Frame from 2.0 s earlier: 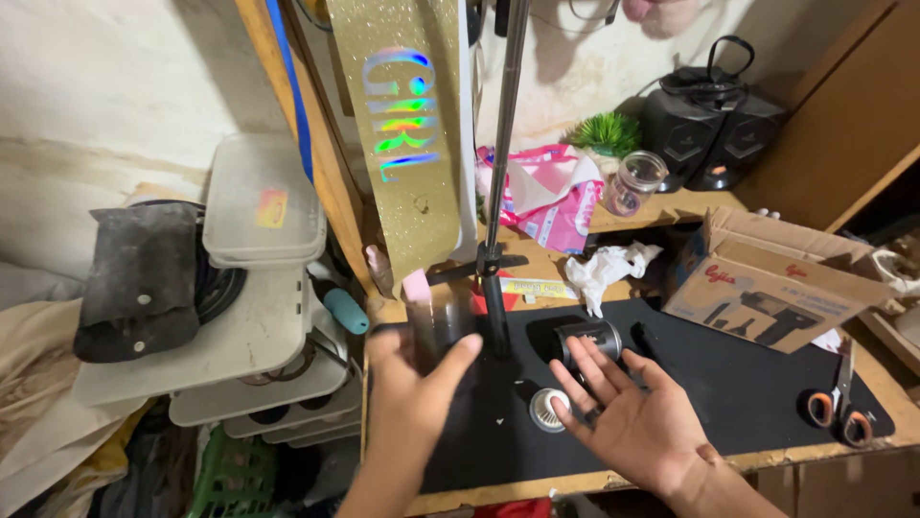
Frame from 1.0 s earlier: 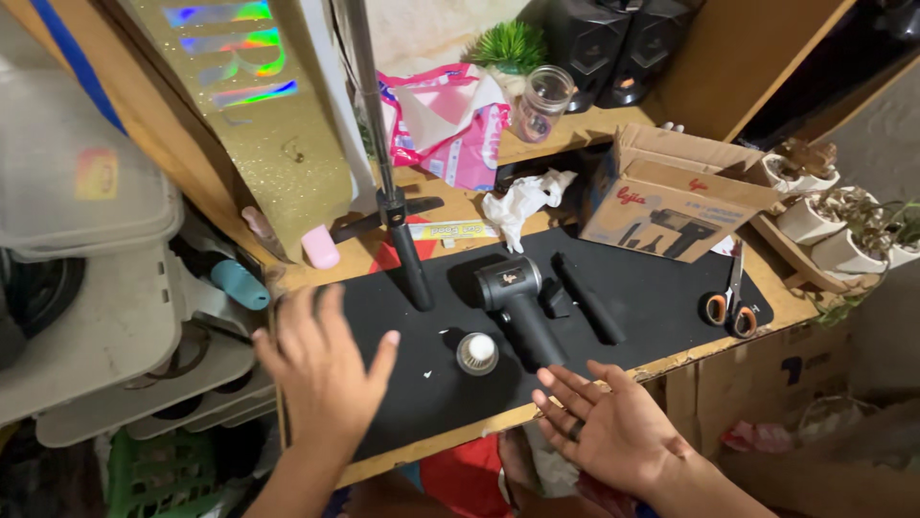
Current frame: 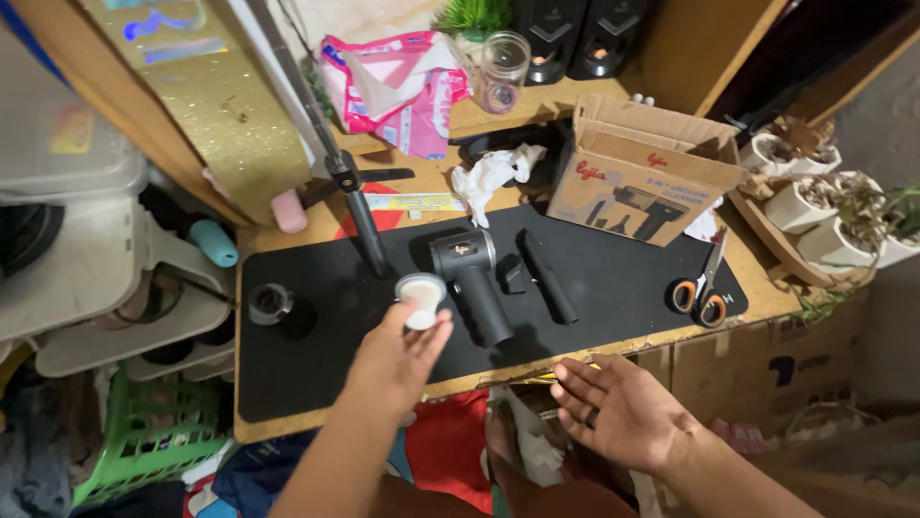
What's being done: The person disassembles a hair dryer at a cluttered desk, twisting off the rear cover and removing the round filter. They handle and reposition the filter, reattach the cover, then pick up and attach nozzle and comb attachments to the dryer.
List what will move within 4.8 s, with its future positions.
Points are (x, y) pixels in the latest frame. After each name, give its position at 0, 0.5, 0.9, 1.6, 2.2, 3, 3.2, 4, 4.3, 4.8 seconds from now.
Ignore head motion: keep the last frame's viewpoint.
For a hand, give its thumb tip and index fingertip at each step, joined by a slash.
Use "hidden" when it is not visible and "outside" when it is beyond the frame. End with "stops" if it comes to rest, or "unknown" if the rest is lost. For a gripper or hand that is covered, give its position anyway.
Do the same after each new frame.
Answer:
white pleated cone filter: (420, 298) (458, 259) (465, 192) (307, 190) (357, 227) (434, 238) (469, 246) (469, 299) (429, 288) (372, 271)
left hand: (410, 306)/(413, 308) (451, 265)/(480, 260) (388, 209)/(490, 183) (254, 190)/(350, 204) (381, 228)/(430, 264) (390, 211)/(446, 262) (458, 244)/(474, 275) (423, 284)/(438, 320) (454, 290)/(429, 276) (357, 273)/(366, 258)
right hand: (598, 357)/(564, 364) (569, 324)/(541, 332) (558, 156)/(485, 169) (469, 138)/(365, 201) (445, 189)/(391, 242) (468, 185)/(462, 252) (484, 203)/(508, 276) (481, 238)/(462, 283) (451, 244)/(440, 267) (435, 223)/(401, 242)

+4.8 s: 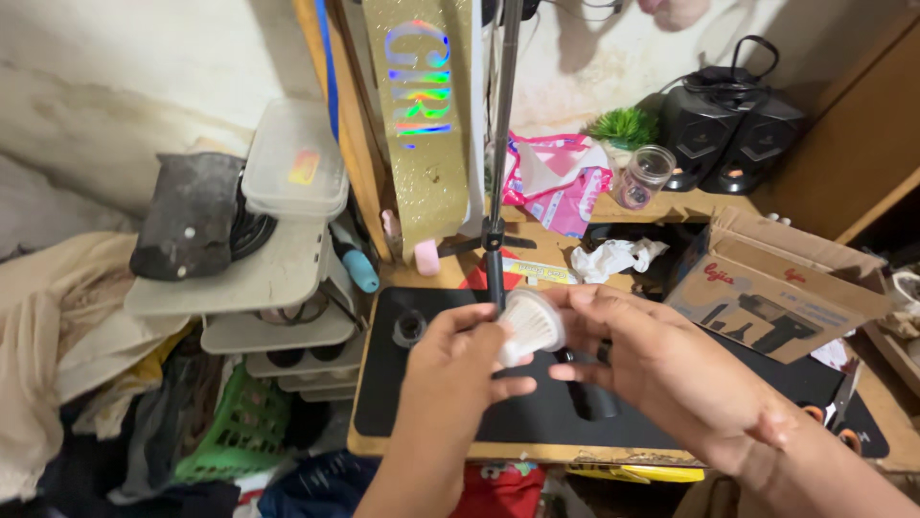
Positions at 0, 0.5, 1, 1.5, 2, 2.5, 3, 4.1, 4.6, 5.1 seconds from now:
white pleated cone filter: (528, 325) (517, 303) (532, 312) (535, 339) (537, 354) (560, 351) (532, 367) (541, 279) (552, 264) (586, 294)
left hand: (497, 325)/(497, 314) (494, 301)/(501, 294) (501, 282)/(513, 314) (491, 321)/(528, 378) (498, 349)/(527, 379) (557, 371)/(537, 367) (494, 340)/(511, 393) (557, 323)/(527, 255) (578, 267)/(533, 245) (611, 268)/(582, 279)
right hand: (584, 296)/(540, 306) (553, 314)/(529, 306) (568, 296)/(528, 315) (577, 370)/(546, 356) (570, 351)/(552, 368) (589, 327)/(559, 365) (568, 314)/(529, 318) (570, 246)/(536, 234) (643, 230)/(535, 266) (667, 254)/(584, 304)

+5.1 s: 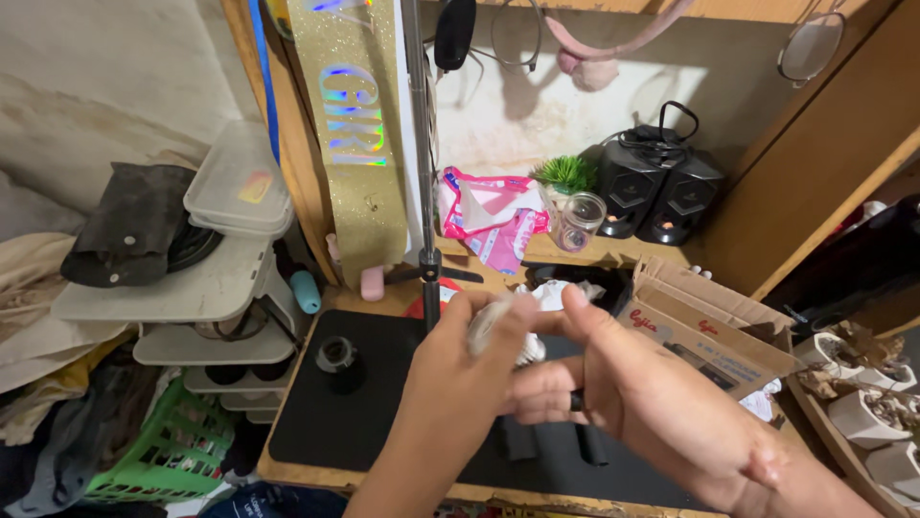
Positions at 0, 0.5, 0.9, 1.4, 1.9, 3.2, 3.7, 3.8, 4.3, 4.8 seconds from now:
white pleated cone filter: (505, 331) (436, 315) (394, 356) (372, 331) (407, 350) (541, 368) (523, 381) (494, 375) (443, 391) (413, 374)
left hand: (522, 308)/(507, 316) (392, 275)/(447, 318) (357, 317)/(394, 353) (346, 286)/(382, 341) (371, 305)/(405, 368) (556, 380)/(565, 377) (543, 403)/(501, 351) (510, 395)/(478, 355) (395, 374)/(452, 403) (391, 364)/(422, 389)
right hand: (574, 298)/(502, 341) (557, 312)/(502, 322) (608, 292)/(547, 290) (602, 303)/(554, 300) (526, 326)/(473, 329) (567, 344)/(518, 376) (554, 326)/(477, 360) (549, 323)/(477, 361) (459, 361)/(430, 356) (441, 347)/(422, 355)

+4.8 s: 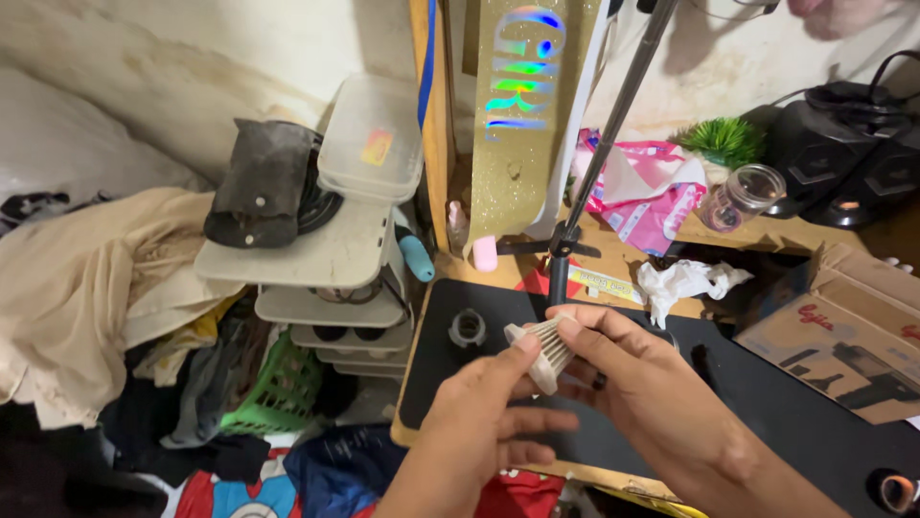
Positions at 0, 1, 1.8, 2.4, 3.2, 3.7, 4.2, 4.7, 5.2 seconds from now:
white pleated cone filter: (542, 350) (622, 314) (571, 325) (458, 314) (539, 336) (540, 317) (598, 299) (687, 275) (711, 273)
left hand: (525, 339)/(546, 364) (658, 355)/(581, 287) (619, 341)/(581, 329) (470, 310)/(486, 315) (537, 312)/(506, 309) (446, 198)/(546, 252) (532, 261)/(615, 281) (645, 303)/(643, 293) (806, 381)/(755, 321)
right hand: (575, 325)/(547, 329) (744, 279)/(628, 269) (880, 245)/(743, 224) (795, 265)/(698, 247) (582, 311)/(512, 341) (606, 280)/(568, 398) (707, 260)/(589, 296) (851, 239)/(701, 223) (767, 238)/(647, 256)

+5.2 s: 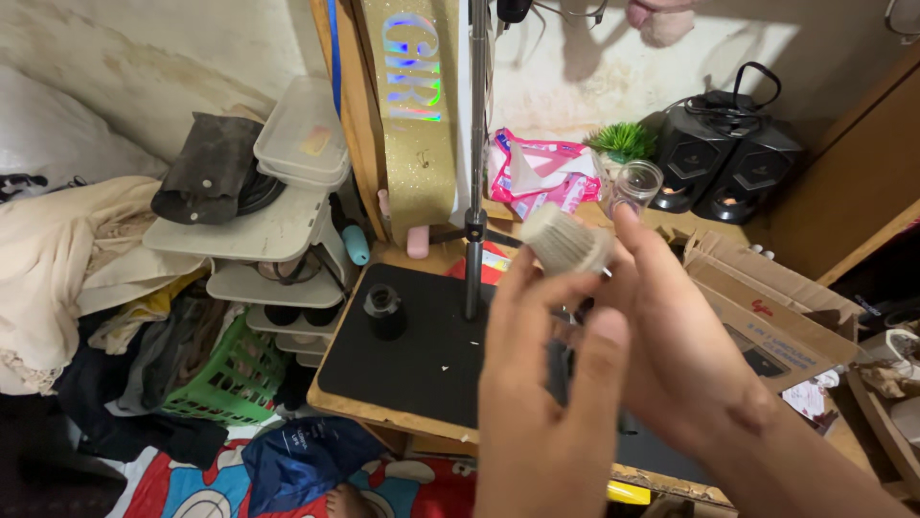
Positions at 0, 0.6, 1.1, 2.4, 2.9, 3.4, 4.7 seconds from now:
white pleated cone filter: (565, 243) (558, 290) (464, 253) (453, 347) (378, 380) (387, 377) (372, 362)
left hand: (605, 322)/(584, 279) (504, 319)/(516, 321) (470, 256)/(501, 252) (456, 330)/(466, 361) (382, 382)/(356, 380) (390, 398)/(379, 366) (531, 450)/(537, 407)
right hand: (622, 217)/(535, 237) (582, 288)/(545, 289) (516, 237)/(497, 286) (606, 305)/(571, 321) (634, 331)/(599, 343) (619, 369)/(586, 378) (728, 430)/(689, 439)

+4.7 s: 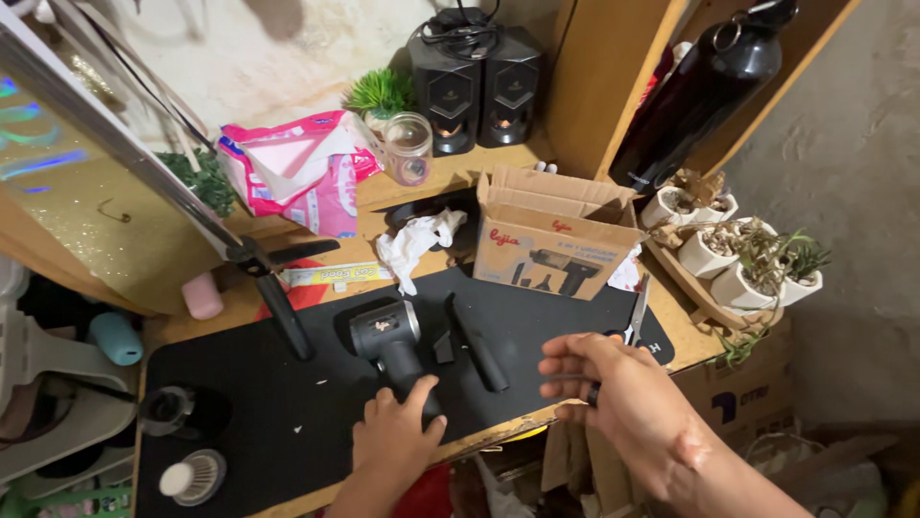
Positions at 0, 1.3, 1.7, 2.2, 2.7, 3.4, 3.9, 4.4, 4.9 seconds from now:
black pistol-grip dryer body: (392, 347) (356, 356) (253, 366) (209, 383) (224, 388) (367, 383) (360, 353) (324, 429) (245, 418)
left hand: (440, 424)/(430, 380) (408, 374)/(395, 318) (362, 408)/(387, 359) (268, 350)/(310, 319) (281, 370)/(325, 339) (440, 402)/(423, 362) (433, 366)/(400, 372) (403, 426)/(412, 456) (311, 435)/(290, 465)
right hand: (574, 335)/(550, 356) (434, 274)/(376, 347) (370, 225)/(314, 305) (282, 332)/(356, 259) (316, 309)/(380, 286) (447, 310)/(418, 350) (405, 261)/(412, 292) (436, 322)/(437, 331) (466, 328)/(462, 342)

